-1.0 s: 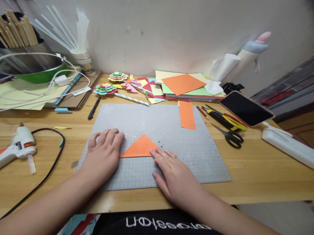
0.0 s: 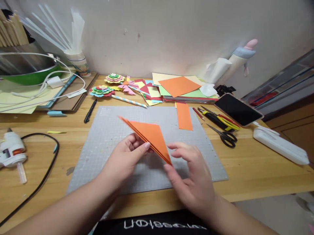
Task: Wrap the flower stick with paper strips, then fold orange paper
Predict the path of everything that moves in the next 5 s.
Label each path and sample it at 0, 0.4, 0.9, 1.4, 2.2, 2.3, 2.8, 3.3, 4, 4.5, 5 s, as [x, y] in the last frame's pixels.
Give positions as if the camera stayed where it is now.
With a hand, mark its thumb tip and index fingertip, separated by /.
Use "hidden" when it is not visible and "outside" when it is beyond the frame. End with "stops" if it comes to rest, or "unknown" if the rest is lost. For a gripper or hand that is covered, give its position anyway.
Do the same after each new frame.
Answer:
pleated orange paper triangle: [149, 136] [143, 137] [148, 153] [146, 155] [149, 156] [149, 156] [151, 155] stops
left hand: [152, 143]/[151, 139] [151, 144]/[153, 141] [141, 162]/[143, 162] [143, 165]/[141, 170] [142, 161]/[143, 166] [142, 162]/[142, 167] [149, 162]/[147, 166] [150, 162]/[148, 166] [150, 161]/[149, 165] [150, 158]/[146, 163] [150, 158]/[146, 162]
right hand: [170, 164]/[170, 154] [158, 150]/[155, 148] [159, 161]/[154, 163] [152, 163]/[150, 168] [159, 163]/[160, 167] [162, 163]/[163, 167] [161, 161]/[163, 165] [170, 163]/[172, 167] [171, 161]/[169, 165] [169, 160]/[172, 161] [170, 177]/[157, 170]

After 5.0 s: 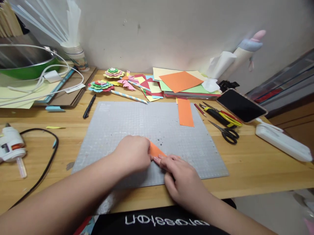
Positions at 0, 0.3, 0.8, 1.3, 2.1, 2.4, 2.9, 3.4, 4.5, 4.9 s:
pleated orange paper triangle: [153, 151] [147, 152] [146, 152] [146, 151] [146, 151] [146, 151] [146, 150] [147, 151] [151, 142] [145, 141]
left hand: [150, 154]/[146, 158] [138, 158]/[135, 162] [136, 160]/[134, 165] [134, 157]/[133, 162] [130, 158]/[125, 162] [129, 157]/[122, 158] [133, 170]/[137, 163] [131, 169]/[136, 161] [143, 153]/[144, 154] [157, 150]/[158, 145]
right hand: [170, 173]/[157, 166] [169, 172]/[156, 167] [163, 176]/[151, 166] [152, 178]/[140, 167] [152, 174]/[141, 165] [151, 172]/[143, 166] [152, 173]/[144, 168] [175, 171]/[164, 166] [188, 161]/[193, 149] [156, 157]/[153, 147]

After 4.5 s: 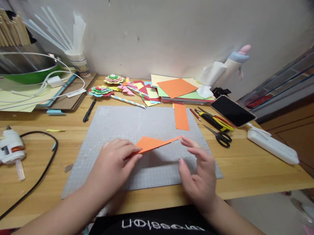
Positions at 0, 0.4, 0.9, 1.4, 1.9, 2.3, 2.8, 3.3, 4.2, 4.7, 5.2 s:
pleated orange paper triangle: [148, 144] [143, 143] [146, 153] [146, 154] [145, 156] [145, 156] [145, 155] [145, 156] [147, 157] [145, 157] [143, 159]
left hand: [141, 155]/[142, 156] [154, 151]/[155, 147] [140, 162]/[143, 159] [141, 161]/[143, 162] [142, 166]/[142, 170] [142, 166]/[141, 171] [140, 164]/[139, 169] [143, 165]/[141, 171] [142, 163]/[141, 168] [143, 164]/[140, 169] [130, 170]/[128, 172]
right hand: [183, 162]/[187, 150] [153, 158]/[151, 149] [158, 156]/[152, 156] [154, 161]/[150, 161] [152, 164]/[151, 169] [154, 163]/[151, 169] [151, 163]/[150, 168] [152, 164]/[150, 170] [161, 163]/[162, 167] [150, 166]/[151, 169] [149, 165]/[149, 168]

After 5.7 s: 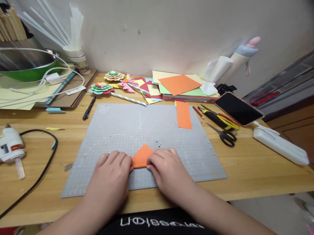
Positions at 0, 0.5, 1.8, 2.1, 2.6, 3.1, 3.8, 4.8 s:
left hand: [127, 165]/[129, 170] [126, 168]/[123, 171] [139, 164]/[136, 169] [140, 161]/[135, 167] [138, 159]/[135, 155] [141, 162]/[132, 156] [139, 157]/[134, 157] [116, 158]/[112, 158]
right hand: [149, 165]/[149, 169] [139, 166]/[141, 169] [162, 162]/[162, 167] [161, 161]/[162, 166] [161, 161]/[165, 161] [151, 189]/[144, 176] [170, 177]/[159, 171] [168, 175]/[161, 174]

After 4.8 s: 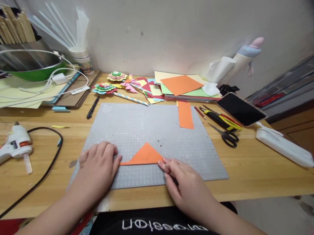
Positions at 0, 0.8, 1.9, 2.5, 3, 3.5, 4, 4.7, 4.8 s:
pleated orange paper triangle: [146, 156] [149, 135] [147, 157] [147, 158] [147, 158] stops
left hand: [119, 156]/[115, 156] [147, 146]/[145, 147] [140, 166]/[140, 173] [143, 167]/[142, 172] [140, 165]/[140, 169] stops
right hand: [169, 173]/[162, 172] [161, 166]/[160, 154] [155, 168]/[151, 168] [154, 165]/[152, 171] [153, 165]/[155, 169] [162, 164]/[162, 169] [167, 164]/[165, 170] [169, 166]/[164, 165] [168, 167]/[165, 170]

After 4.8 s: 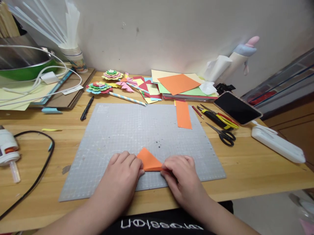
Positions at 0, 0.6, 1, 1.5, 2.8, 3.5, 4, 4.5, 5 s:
pleated orange paper triangle: [148, 161] [147, 161] [147, 161] [148, 159] [151, 141] [149, 142] [149, 144] [149, 146] [149, 147]
left hand: [141, 168]/[139, 173] [141, 167]/[139, 173] [141, 168]/[139, 173] [143, 167]/[142, 172] [140, 149]/[139, 150] [136, 149]/[135, 154] [142, 150]/[140, 153] [141, 154]/[138, 159] [139, 152]/[137, 157]
right hand: [167, 170]/[164, 172] [168, 167]/[162, 175] [166, 166]/[164, 173] [156, 167]/[155, 171] [160, 144]/[158, 148] [158, 145]/[157, 150] [157, 147]/[158, 151] [165, 147]/[165, 151] [163, 146]/[166, 147]

